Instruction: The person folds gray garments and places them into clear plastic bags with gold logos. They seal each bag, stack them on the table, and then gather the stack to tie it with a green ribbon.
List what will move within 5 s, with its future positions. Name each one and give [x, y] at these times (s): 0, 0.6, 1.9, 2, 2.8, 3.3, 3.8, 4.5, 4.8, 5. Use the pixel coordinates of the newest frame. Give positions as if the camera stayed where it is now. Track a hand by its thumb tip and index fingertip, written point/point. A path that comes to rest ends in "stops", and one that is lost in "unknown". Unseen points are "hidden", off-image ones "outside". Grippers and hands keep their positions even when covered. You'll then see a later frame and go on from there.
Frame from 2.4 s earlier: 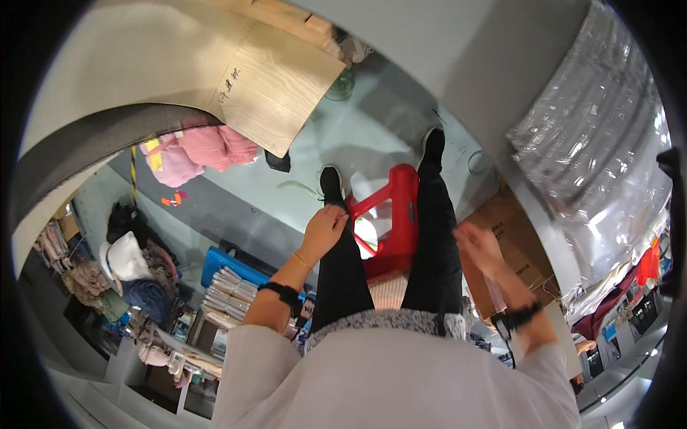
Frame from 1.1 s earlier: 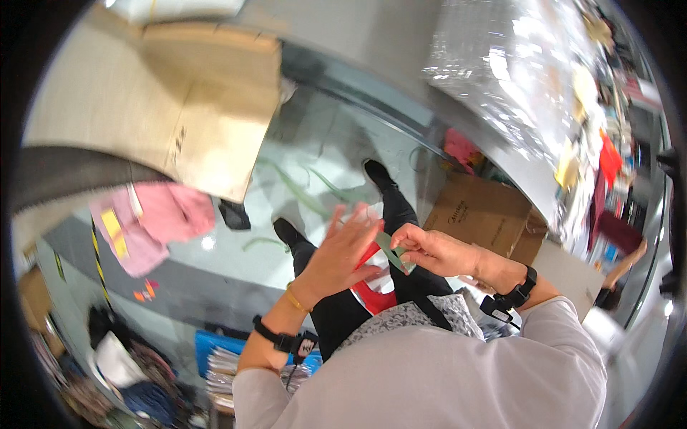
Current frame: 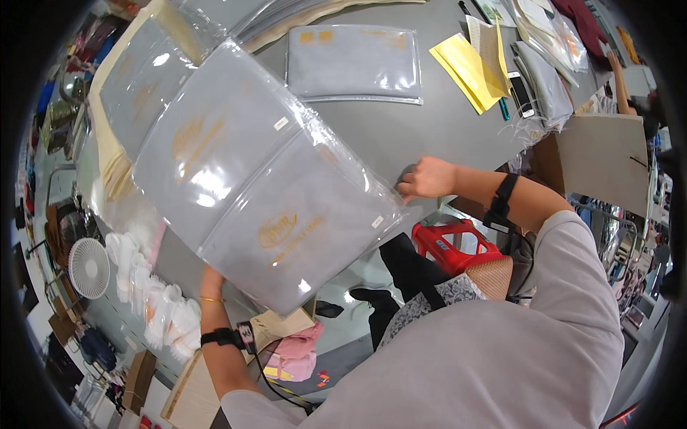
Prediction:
green plastic ribbon: hidden [326, 101] [208, 312] [198, 323] [164, 376] [166, 383] [178, 369] [337, 73] [335, 92] [375, 72]
teal thread snips: [505, 108] [505, 108] [313, 348] [292, 367] [230, 377] [236, 384] [234, 379] [494, 138] stops
left hand: [221, 249]/[222, 243] [177, 303]/[174, 308] outside outside outside outside outside [111, 403]/[113, 402] outside unknown
right hand: [401, 181]/[401, 179] [409, 18]/[418, 11] [420, 220]/[421, 211] [303, 353]/[300, 335] [235, 363]/[232, 354] [239, 370]/[237, 360] [238, 364]/[236, 356] [428, 97]/[434, 93] [392, 36]/[390, 41] [431, 10]/[429, 15]

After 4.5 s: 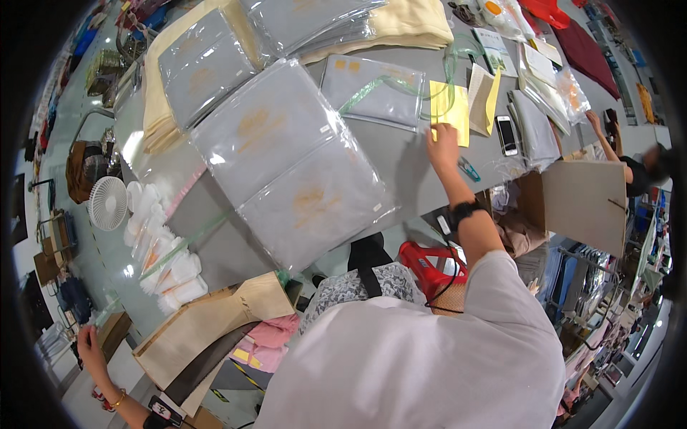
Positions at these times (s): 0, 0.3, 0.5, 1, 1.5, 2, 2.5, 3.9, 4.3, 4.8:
green plastic ribbon: [360, 97] [355, 112] [387, 102] [70, 166] [84, 267] [268, 163] stops
left hand: [89, 328]/[90, 329] [95, 371]/[98, 371] [79, 388]/[79, 384] unknown
right hand: [427, 129]/[433, 126] [408, 75]/[406, 79] [437, 60]/[435, 64] unknown

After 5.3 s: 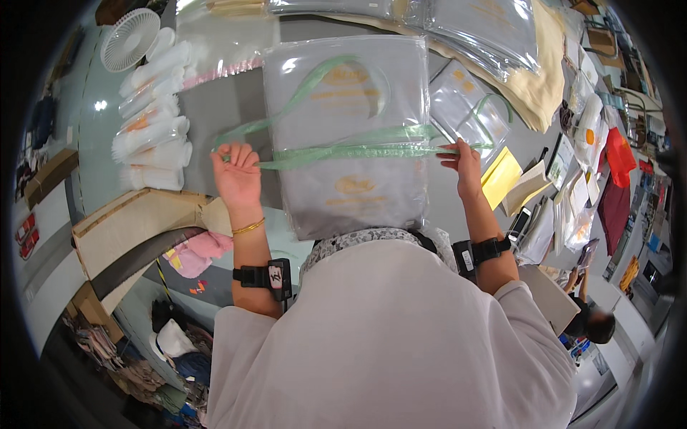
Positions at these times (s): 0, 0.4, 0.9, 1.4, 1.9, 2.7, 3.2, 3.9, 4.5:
stack of gray garments in clear bags: [349, 142] [349, 142] [349, 142] [349, 142] [349, 142] [380, 159] [337, 183] [340, 153] [340, 153]
green plastic ribbon: [352, 148] [343, 152] [349, 147] [348, 148] [343, 133] [395, 172] [347, 215] [330, 172] [328, 165]
left hand: [206, 148]/[218, 148] [169, 157]/[176, 146] [225, 169]/[245, 151] [206, 154]/[224, 171] [187, 191]/[200, 207] [357, 236]/[359, 230] [288, 255]/[297, 254] [282, 202]/[287, 204] [316, 152]/[322, 159]
right hand: [460, 137]/[442, 143] [478, 126]/[472, 143] [475, 105]/[471, 128] [477, 106]/[476, 129] [507, 58]/[511, 83] [337, 35]/[351, 43] [357, 40]/[355, 65] [416, 111]/[421, 121] [331, 149]/[340, 158]

